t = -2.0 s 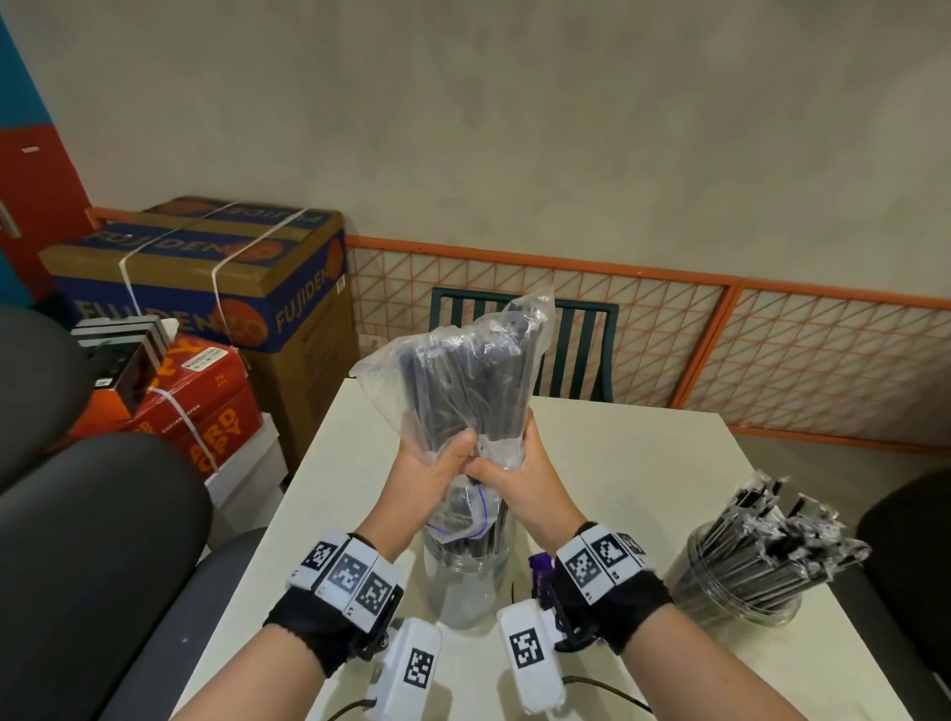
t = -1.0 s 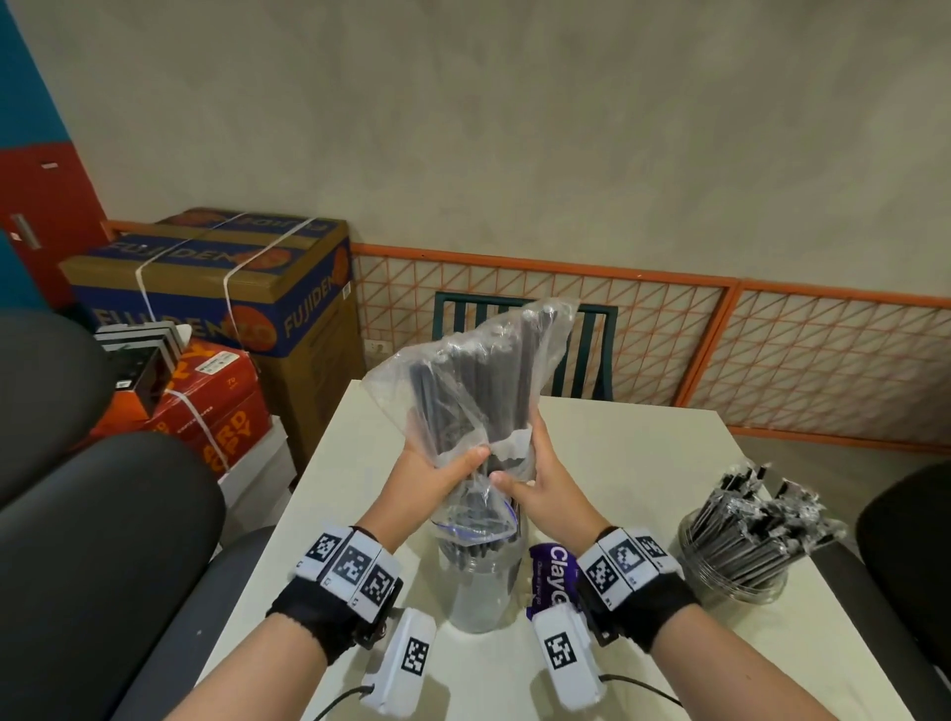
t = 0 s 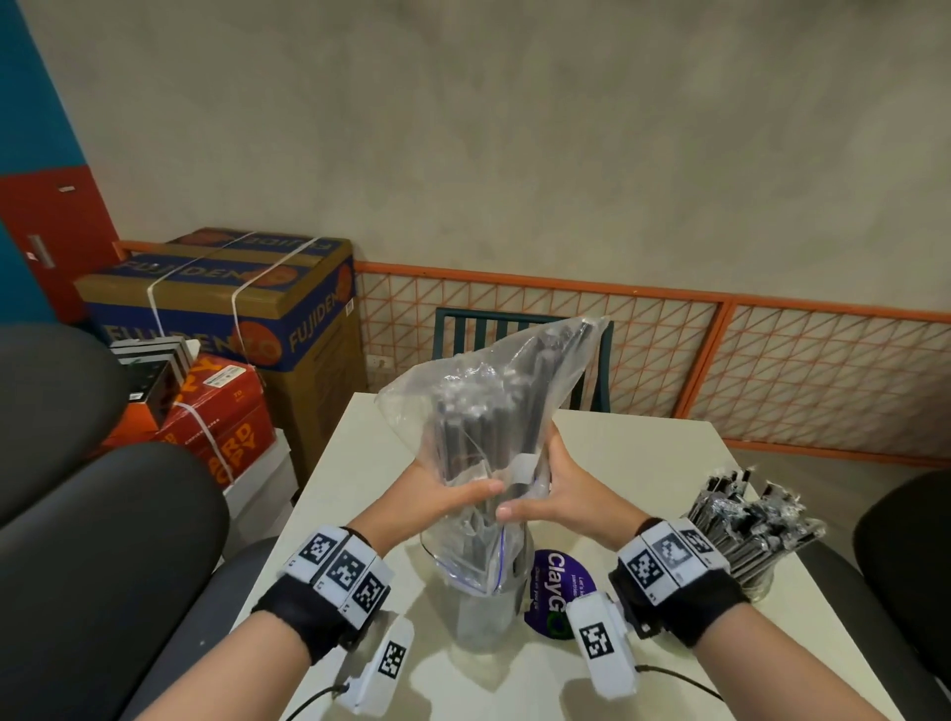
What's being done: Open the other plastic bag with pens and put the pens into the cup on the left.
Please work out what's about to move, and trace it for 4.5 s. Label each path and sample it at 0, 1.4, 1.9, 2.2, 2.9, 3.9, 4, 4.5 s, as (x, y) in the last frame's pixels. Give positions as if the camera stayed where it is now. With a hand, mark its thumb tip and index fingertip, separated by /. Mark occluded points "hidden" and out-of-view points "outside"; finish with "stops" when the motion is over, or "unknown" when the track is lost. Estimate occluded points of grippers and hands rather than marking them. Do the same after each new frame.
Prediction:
clear zip plastic bag: (484, 446) (477, 475) (491, 477) (494, 437) (513, 377) (917, 647) outside (839, 672)
bunch of wrapped black pens: (484, 483) (493, 518) (491, 564) (495, 552) stops
left hand: (513, 484)/(476, 406) (503, 472)/(497, 456) (503, 450)/(496, 425) (481, 419)/(486, 405) (515, 389)/(463, 306) outside outside (816, 657)/(828, 656)
right hand: (492, 512)/(514, 404) (493, 443)/(495, 448) (522, 428)/(500, 447) (522, 397)/(511, 387) (567, 337)/(542, 338) outside outside outside

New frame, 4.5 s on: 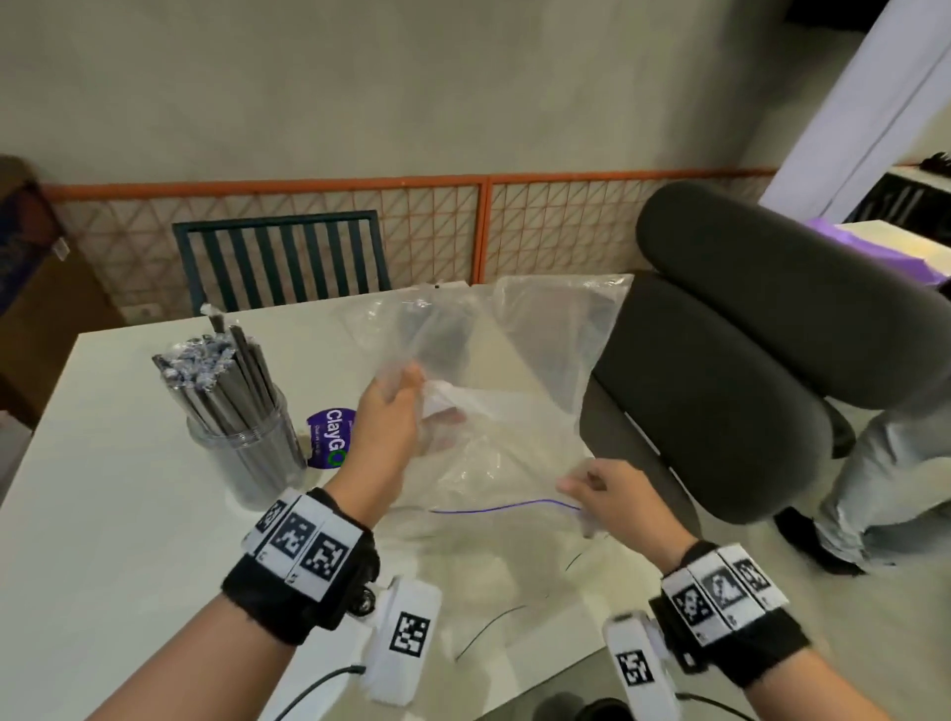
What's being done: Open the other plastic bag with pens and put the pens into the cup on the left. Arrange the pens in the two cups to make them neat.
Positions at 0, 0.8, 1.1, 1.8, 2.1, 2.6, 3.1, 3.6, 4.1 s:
clear zip plastic bag: (490, 394) (493, 490) (488, 505) (471, 531) (479, 531) stops
left hand: (419, 364)/(437, 365) (496, 524)/(488, 465) (522, 597)/(487, 501) (475, 618)/(462, 511) (459, 470)/(438, 438) (442, 351)/(393, 312) (435, 323)/(420, 277) (437, 343)/(426, 302) (411, 370)/(420, 334)
right hand: (557, 484)/(569, 497) (583, 501)/(590, 504) (613, 543)/(595, 546) (531, 600)/(495, 503) (487, 440)/(494, 419) (414, 364)/(473, 302) (436, 338)/(432, 293) (415, 353)/(425, 318) (446, 368)/(437, 327)

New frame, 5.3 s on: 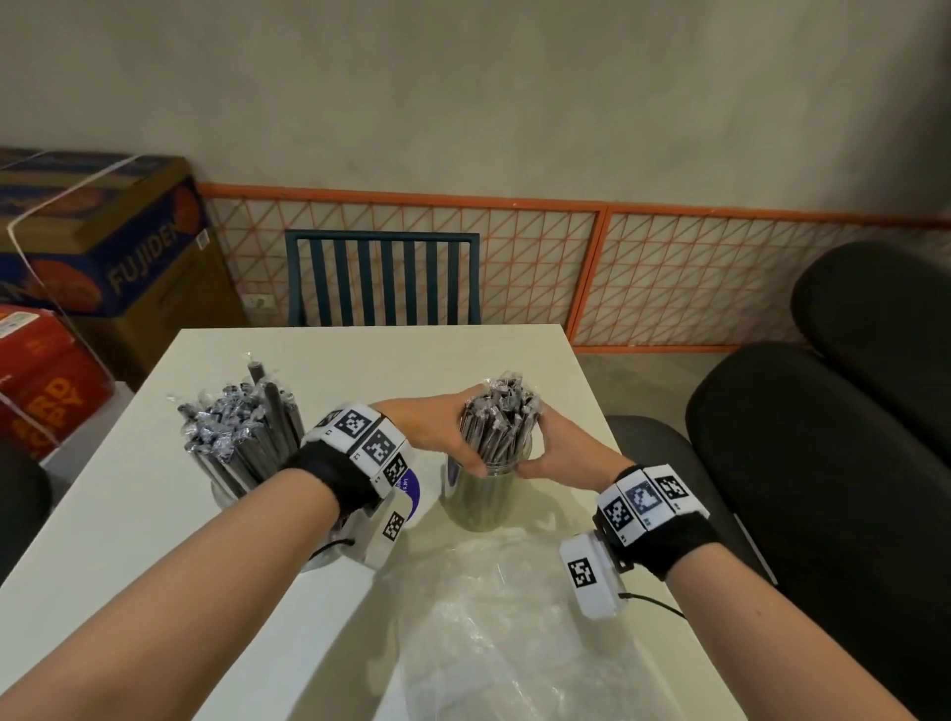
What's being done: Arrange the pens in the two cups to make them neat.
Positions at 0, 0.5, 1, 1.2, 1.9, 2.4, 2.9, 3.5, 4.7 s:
left hand: (486, 474)/(511, 406) (500, 417)/(507, 387) (499, 419)/(506, 391) (494, 429)/(508, 390) (528, 440)/(487, 366) (494, 443)/(505, 396) (507, 424)/(497, 389) (508, 426)/(513, 384) (521, 429)/(513, 348)
right hand: (508, 466)/(503, 400) (499, 417)/(520, 376) (500, 423)/(510, 381) (508, 428)/(502, 383) (494, 441)/(503, 382) (510, 440)/(505, 403) (491, 432)/(498, 389) (491, 437)/(496, 378) (502, 441)/(516, 360)

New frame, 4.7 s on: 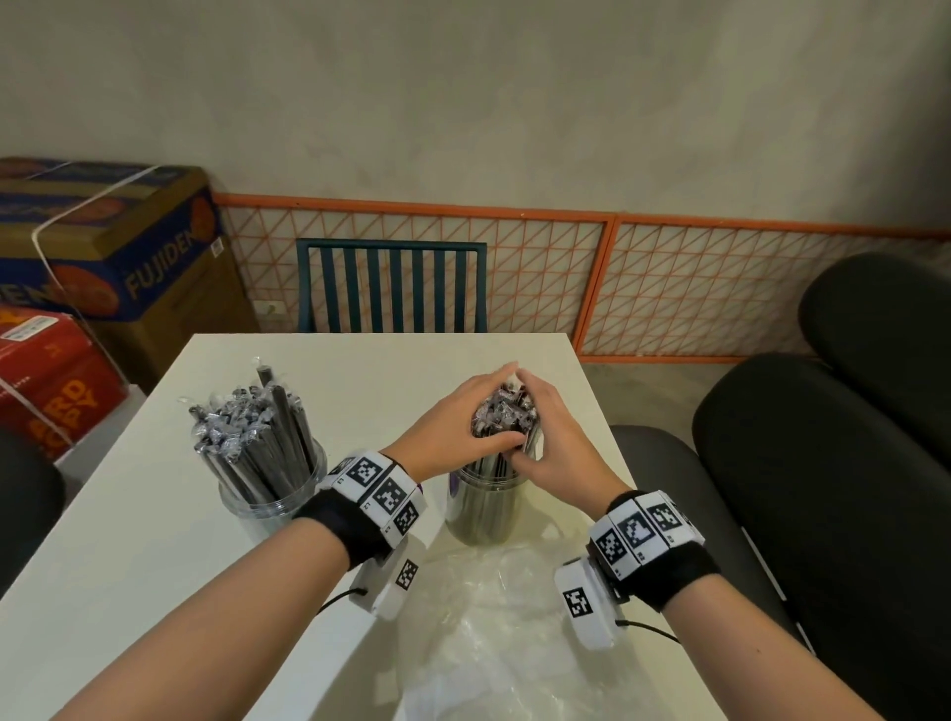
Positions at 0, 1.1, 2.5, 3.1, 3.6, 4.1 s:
left hand: (523, 435)/(516, 355) (505, 431)/(503, 393) (506, 443)/(504, 387) (502, 469)/(484, 403) (512, 465)/(495, 399) (503, 447)/(505, 393)
right hand: (504, 447)/(519, 367) (491, 430)/(505, 393) (498, 443)/(509, 394) (494, 471)/(509, 413) (498, 478)/(511, 411) (504, 454)/(506, 412)

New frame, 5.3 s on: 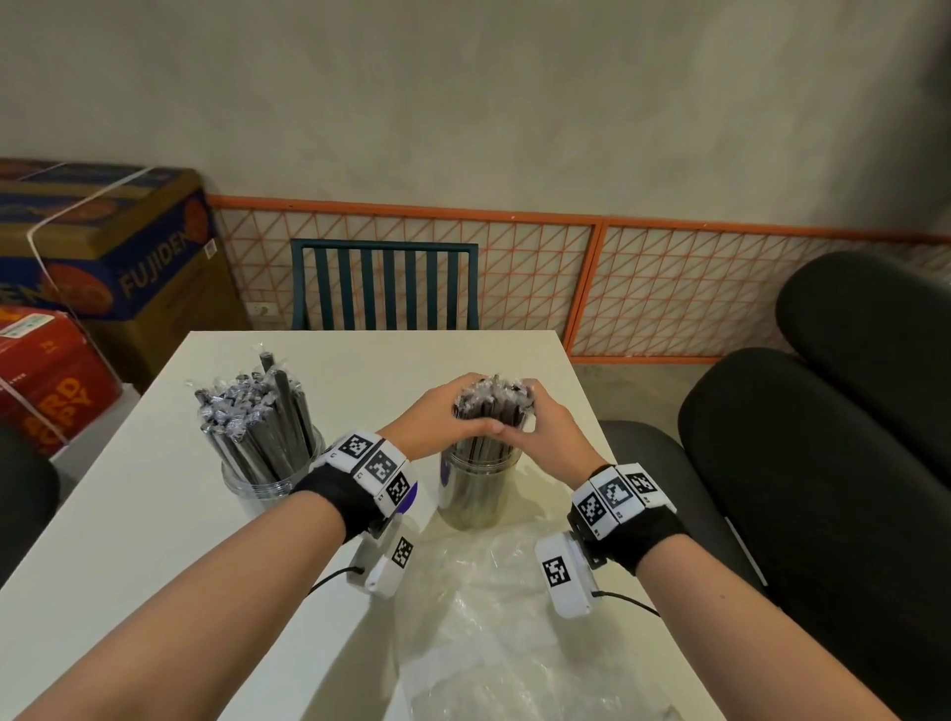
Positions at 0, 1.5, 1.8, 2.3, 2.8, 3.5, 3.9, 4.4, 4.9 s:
left hand: (503, 428)/(499, 385) (492, 431)/(494, 404) (496, 460)/(477, 400) (489, 462)/(477, 396) (401, 545)/(388, 494) (261, 422)/(247, 366) (253, 465)/(254, 371) (224, 461)/(233, 374) (259, 449)/(242, 368)
right hand: (487, 424)/(504, 386) (497, 430)/(501, 389) (497, 455)/(501, 398) (509, 460)/(513, 389) (478, 521)/(485, 516) (245, 439)/(286, 373) (241, 481)/(316, 394) (251, 480)/(329, 387) (256, 467)/(328, 381)

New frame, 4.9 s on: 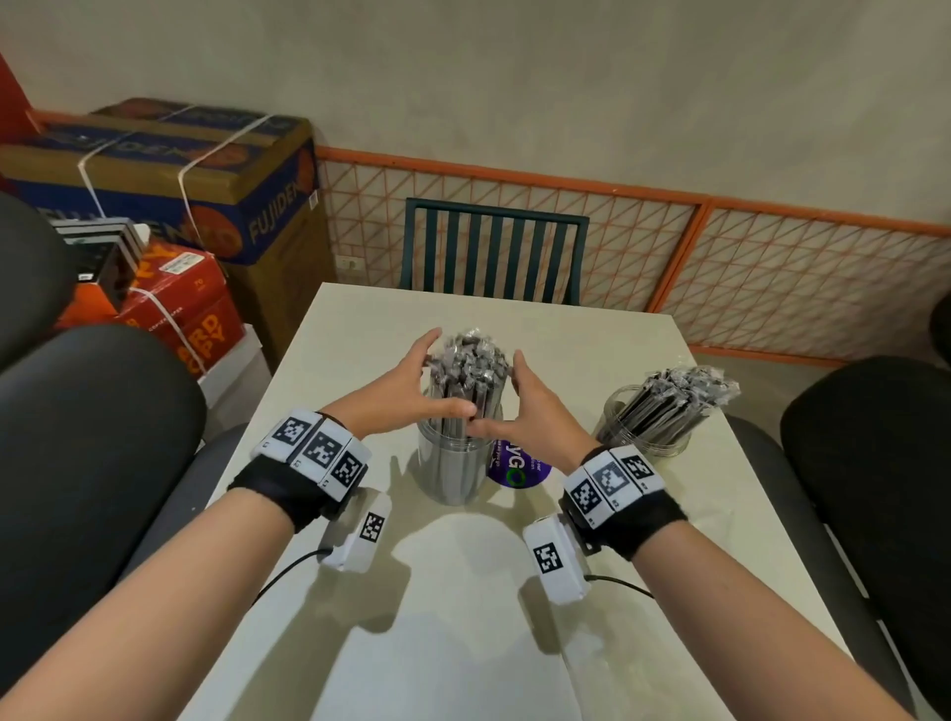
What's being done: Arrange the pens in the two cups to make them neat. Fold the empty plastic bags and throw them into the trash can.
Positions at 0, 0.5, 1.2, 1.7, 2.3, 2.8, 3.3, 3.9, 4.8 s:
clear zip plastic bag: (654, 595) (654, 595) (654, 595) (654, 595) (644, 611) (671, 601) (688, 608) (671, 595) (655, 503)
clear zip plastic bag: hidden hidden hidden (653, 711) (681, 699) (749, 691) outside outside (814, 643)
left hand: (477, 408)/(443, 329) (471, 409)/(450, 352) (459, 438)/(410, 372) (481, 562)/(462, 568) (599, 651)/(585, 664) (621, 616)/(622, 600) (637, 679)/(636, 648) (613, 580)/(607, 546) (702, 531)/(668, 494)
right hand: (463, 423)/(515, 349) (460, 414)/(478, 364) (475, 453)/(522, 390) (626, 539)/(619, 518) (736, 638)/(766, 617) (798, 617)/(775, 588) (852, 527)/(759, 529) (877, 565)/(853, 631) (738, 653)/(687, 600)

